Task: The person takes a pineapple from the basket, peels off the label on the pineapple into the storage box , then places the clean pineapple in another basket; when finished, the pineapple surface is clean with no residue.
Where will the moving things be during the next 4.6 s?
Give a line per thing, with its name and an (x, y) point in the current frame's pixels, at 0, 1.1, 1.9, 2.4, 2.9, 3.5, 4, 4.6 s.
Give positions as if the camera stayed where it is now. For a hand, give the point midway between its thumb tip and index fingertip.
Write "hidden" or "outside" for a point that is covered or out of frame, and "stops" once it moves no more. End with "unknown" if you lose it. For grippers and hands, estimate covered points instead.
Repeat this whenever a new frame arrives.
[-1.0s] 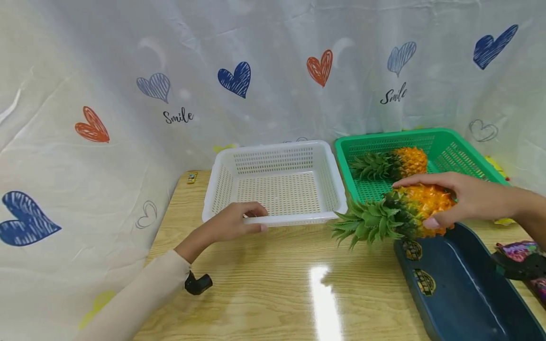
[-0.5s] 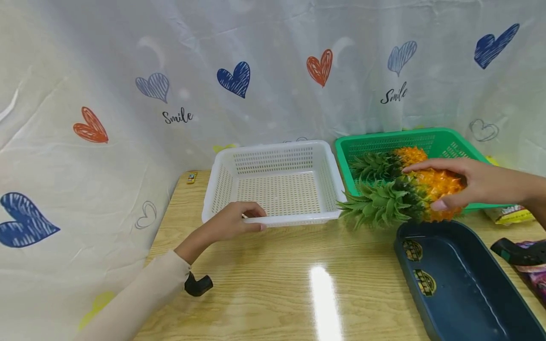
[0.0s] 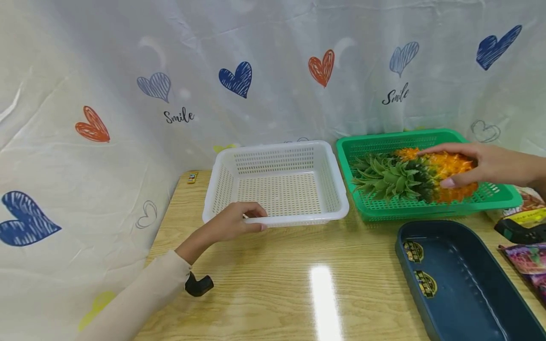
orange pineapple with green leafy crown: (433, 178) (431, 172) (426, 184) (422, 189) stops
right hand: (428, 167) (427, 161) (423, 169) (420, 172) (418, 173) (420, 177) (423, 177) (427, 167)

